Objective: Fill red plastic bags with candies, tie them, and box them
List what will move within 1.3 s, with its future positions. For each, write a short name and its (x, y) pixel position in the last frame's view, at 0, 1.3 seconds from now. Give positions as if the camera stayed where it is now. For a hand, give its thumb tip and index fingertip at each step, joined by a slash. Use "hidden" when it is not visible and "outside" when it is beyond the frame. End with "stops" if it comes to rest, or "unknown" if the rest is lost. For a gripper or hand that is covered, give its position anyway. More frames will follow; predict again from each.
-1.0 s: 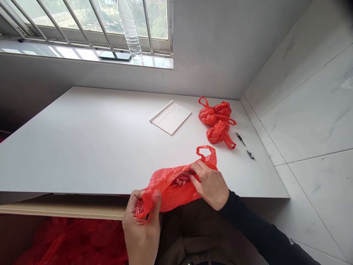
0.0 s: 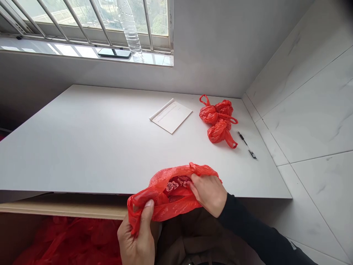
left hand: (150, 202)/(152, 200) (164, 204)/(143, 188)
right hand: (190, 182)/(192, 186) (209, 171)/(209, 154)

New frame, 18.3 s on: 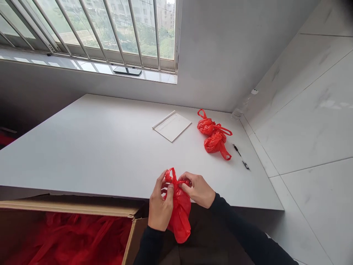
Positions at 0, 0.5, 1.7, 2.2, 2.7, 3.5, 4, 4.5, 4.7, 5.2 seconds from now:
red plastic bag of candies: (178, 210) (183, 175) (181, 177) (181, 184) (185, 187) (181, 191) (180, 196) stops
left hand: (171, 183)/(167, 172) (179, 179)/(178, 171) (167, 177)/(165, 169) (164, 185)/(163, 176) (170, 189)/(160, 181) (162, 204)/(149, 190) (152, 198)/(150, 189) (159, 194)/(151, 189) stops
right hand: (182, 184)/(179, 183) (192, 172)/(193, 160) (201, 171)/(199, 169) (198, 186)/(191, 186) (198, 174)/(194, 161) (183, 179)/(186, 182) (197, 174)/(197, 181) (197, 172)/(202, 181) (194, 175)/(194, 178) (181, 189)/(182, 189)

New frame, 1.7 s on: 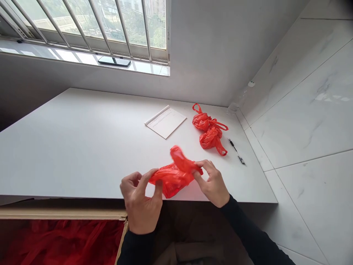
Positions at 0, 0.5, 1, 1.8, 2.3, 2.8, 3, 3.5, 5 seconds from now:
red plastic bag of candies: (174, 177) (173, 186) (178, 187) (174, 191) (173, 197) (172, 197) (173, 197) (173, 197) (172, 200)
left hand: (158, 179)/(156, 170) (153, 189)/(153, 178) (160, 193)/(151, 183) (151, 210)/(138, 193) (140, 204)/(139, 192) (146, 200)/(140, 192) (148, 200)/(141, 192) (149, 201)/(142, 190) (148, 204)/(140, 195)
right hand: (196, 169)/(194, 167) (191, 188)/(183, 188) (192, 173)/(188, 159) (177, 179)/(180, 180) (192, 172)/(191, 180) (191, 171)/(196, 180) (188, 173)/(188, 177) (176, 188)/(177, 188) (184, 177)/(178, 179)

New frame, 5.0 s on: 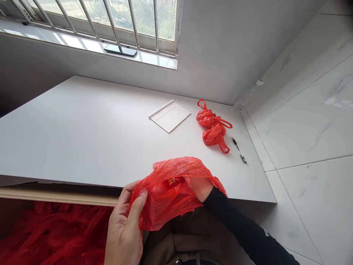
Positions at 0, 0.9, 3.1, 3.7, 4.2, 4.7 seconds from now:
red plastic bag of candies: (174, 191) (175, 190) outside (166, 254) (153, 264) (163, 245)
left hand: (152, 191)/(144, 183) (144, 183)/(142, 180) outside/(145, 243) (127, 253)/(122, 243) outside/(194, 264) (158, 227)/(173, 225)
right hand: (185, 171)/(179, 173) (192, 171)/(187, 169) (215, 238)/(202, 202) (210, 230)/(212, 234) (198, 262)/(178, 245) (189, 253)/(189, 260)

